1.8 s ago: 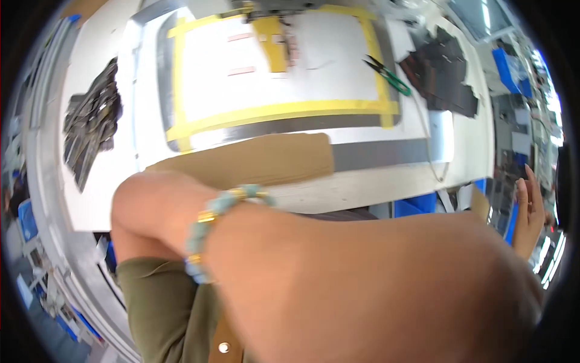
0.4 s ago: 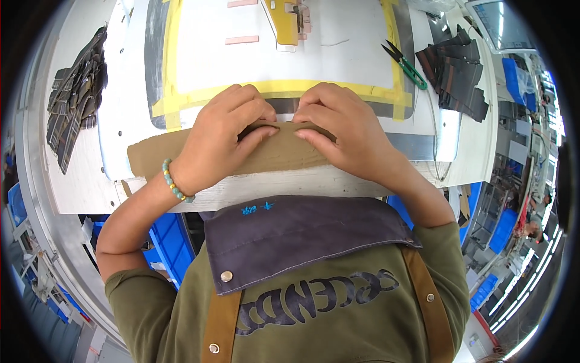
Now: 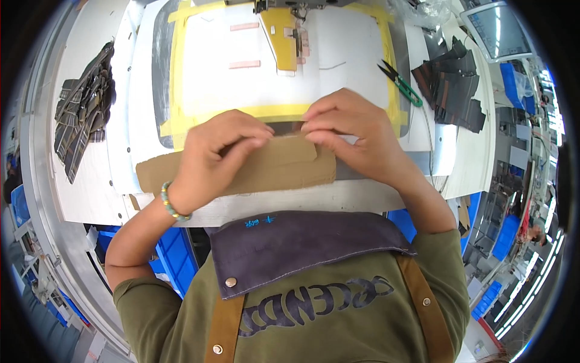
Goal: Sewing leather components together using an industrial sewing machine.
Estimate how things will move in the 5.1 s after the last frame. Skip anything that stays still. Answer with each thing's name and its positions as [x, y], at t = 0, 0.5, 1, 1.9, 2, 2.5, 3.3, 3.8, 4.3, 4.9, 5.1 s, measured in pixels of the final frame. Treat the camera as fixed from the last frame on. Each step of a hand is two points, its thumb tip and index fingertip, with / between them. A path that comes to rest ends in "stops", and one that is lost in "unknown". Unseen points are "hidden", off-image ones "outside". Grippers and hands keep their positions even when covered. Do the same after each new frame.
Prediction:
tan fabric strip: [234, 159] [208, 78] [216, 60] [218, 54] [218, 54] [207, 53] stops
plaid zipper panel: hidden hidden hidden hidden hidden hidden [89, 85] [83, 66] [216, 123] [237, 128] [233, 115]
left hand: [260, 145]/[262, 137] [241, 68]/[241, 67] [238, 45]/[239, 44] [244, 39]/[242, 38] [244, 39]/[242, 36] [229, 73]/[237, 41] [94, 65]/[91, 54] [84, 53]/[85, 51] [254, 115]/[252, 107] [269, 111]/[268, 106] [250, 87]/[245, 83]
right hand: [312, 140]/[309, 129] [324, 59]/[337, 24] [305, 74]/[300, 36] [323, 63]/[320, 53] [317, 73]/[309, 55] [314, 80]/[302, 61] [335, 54]/[320, 32] [340, 47]/[327, 24] [300, 143]/[304, 132] [265, 127]/[270, 112] [283, 98]/[283, 97]

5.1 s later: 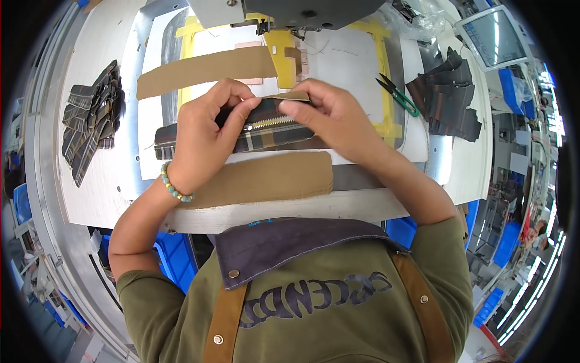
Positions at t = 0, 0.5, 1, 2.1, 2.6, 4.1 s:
plaid zipper panel: [236, 130] [224, 122] [197, 82] [226, 65] stops
left hand: [251, 103]/[247, 100] [233, 98]/[228, 83] [210, 66]/[215, 58] [250, 50]/[247, 40] [248, 96]/[256, 64] [244, 104]/[252, 62]
right hand: [282, 114]/[282, 113] [338, 70]/[335, 87] [314, 95]/[299, 77] [310, 98]/[297, 74] [310, 104]/[295, 76] [311, 104]/[300, 75]

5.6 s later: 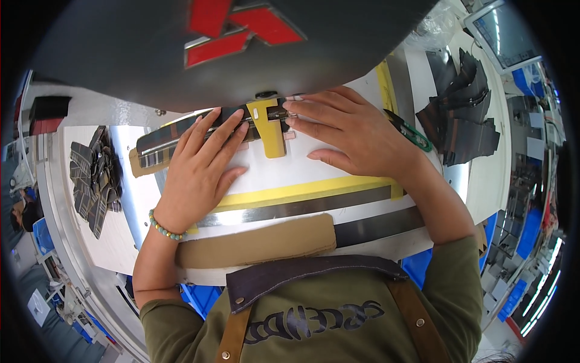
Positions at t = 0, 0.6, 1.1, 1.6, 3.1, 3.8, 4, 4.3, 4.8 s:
plaid zipper panel: [210, 132] [208, 131] [209, 128] [208, 130] [198, 134] [202, 133] stops
small dark leather tab: hidden hidden hidden [418, 14] [266, 113] [278, 112] stops
left hand: [237, 171]/[243, 126] [238, 169]/[239, 125] [238, 167]/[241, 123] [238, 165]/[240, 122] [246, 148]/[249, 126] [265, 160]/[269, 118] [265, 157]/[269, 117] [264, 158]/[268, 117] [261, 154]/[270, 114]
right hand: [313, 158]/[297, 124] [314, 157]/[297, 123] [319, 150]/[303, 122] [417, 18]/[415, 9] [294, 124]/[280, 110] [313, 124]/[303, 111] [306, 142]/[290, 122] [305, 140]/[290, 120] [310, 125]/[307, 94]

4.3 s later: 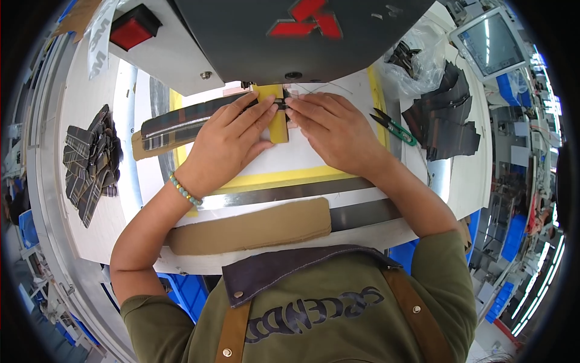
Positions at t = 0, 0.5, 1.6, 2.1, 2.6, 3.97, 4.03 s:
plaid zipper panel: [211, 118] [213, 117] [222, 101] [218, 107] [218, 109] stops
small dark leather tab: [281, 103] [284, 103] [288, 89] [281, 99] [281, 99] hidden hidden
long dark plaid strip: hidden hidden hidden hidden [456, 104] [372, 97] [372, 98]
left hand: [266, 147]/[274, 109] [264, 143]/[275, 107] [269, 124]/[279, 93] [259, 134]/[272, 103] [260, 131]/[272, 103] [279, 143]/[290, 108] [279, 142]/[290, 108]
right hand: [304, 132]/[293, 113] [309, 119]/[309, 91] [305, 111]/[307, 81] [420, 104]/[419, 88] [457, 107]/[457, 104] [312, 87]/[311, 80] [320, 91]/[314, 81]

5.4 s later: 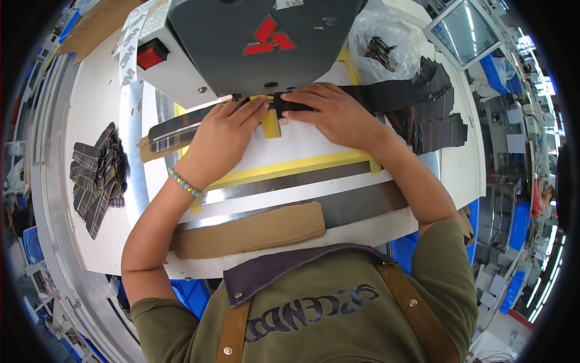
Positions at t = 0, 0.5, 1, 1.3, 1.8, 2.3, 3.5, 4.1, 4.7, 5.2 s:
plaid zipper panel: [209, 120] [203, 104] [201, 104] [202, 107] [212, 125] [216, 126] [215, 125] [212, 126] [213, 126] [216, 124]
long dark plaid strip: [353, 98] [347, 85] [346, 82] [346, 85] [347, 95] [343, 95] [339, 90] [351, 104] stops
left hand: [244, 128]/[261, 106] [235, 115]/[250, 96] [239, 95]/[233, 90] [244, 92]/[237, 85] [259, 106]/[253, 114] [269, 121]/[264, 118] [272, 104]/[263, 115] [264, 104]/[257, 115] stops
right hand: [307, 120]/[289, 119] [302, 102]/[286, 100] [303, 99]/[292, 90] [297, 120]/[284, 109] [304, 124]/[287, 117] [300, 128]/[286, 124] [319, 77]/[330, 63] [291, 123]/[281, 113] [288, 129]/[277, 117] [293, 123]/[285, 111]

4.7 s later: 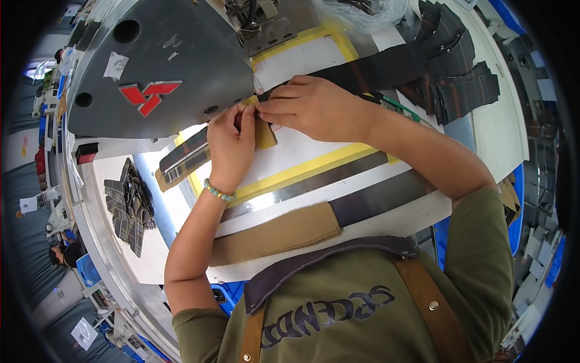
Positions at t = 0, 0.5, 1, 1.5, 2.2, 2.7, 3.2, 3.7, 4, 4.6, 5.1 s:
plaid zipper panel: [208, 143] [207, 142] [207, 143] [208, 143] [209, 144] [210, 142] [208, 144] [209, 142] [210, 141] [207, 138] [197, 127]
long dark plaid strip: [344, 81] [346, 78] [343, 79] [342, 78] [342, 81] [341, 81] [339, 81] [340, 80] [342, 79] [343, 73] [333, 53]
left hand: [252, 108]/[247, 118] [247, 106]/[244, 119] [251, 105]/[248, 120] [249, 143]/[252, 121] [258, 138]/[259, 117] [257, 134]/[243, 103] [260, 139]/[250, 108] [258, 148]/[251, 114] [263, 153]/[254, 115] [261, 147]/[249, 110] [255, 124]/[239, 100]
right hand: [283, 126]/[267, 116] [287, 118]/[274, 107] [285, 123]/[269, 117] [285, 120]/[274, 116] [289, 117]/[274, 111] [296, 117]/[276, 113] [305, 123]/[279, 119] [305, 116]/[276, 110] [303, 117]/[279, 111] [298, 112]/[276, 105] [294, 89]/[277, 83]

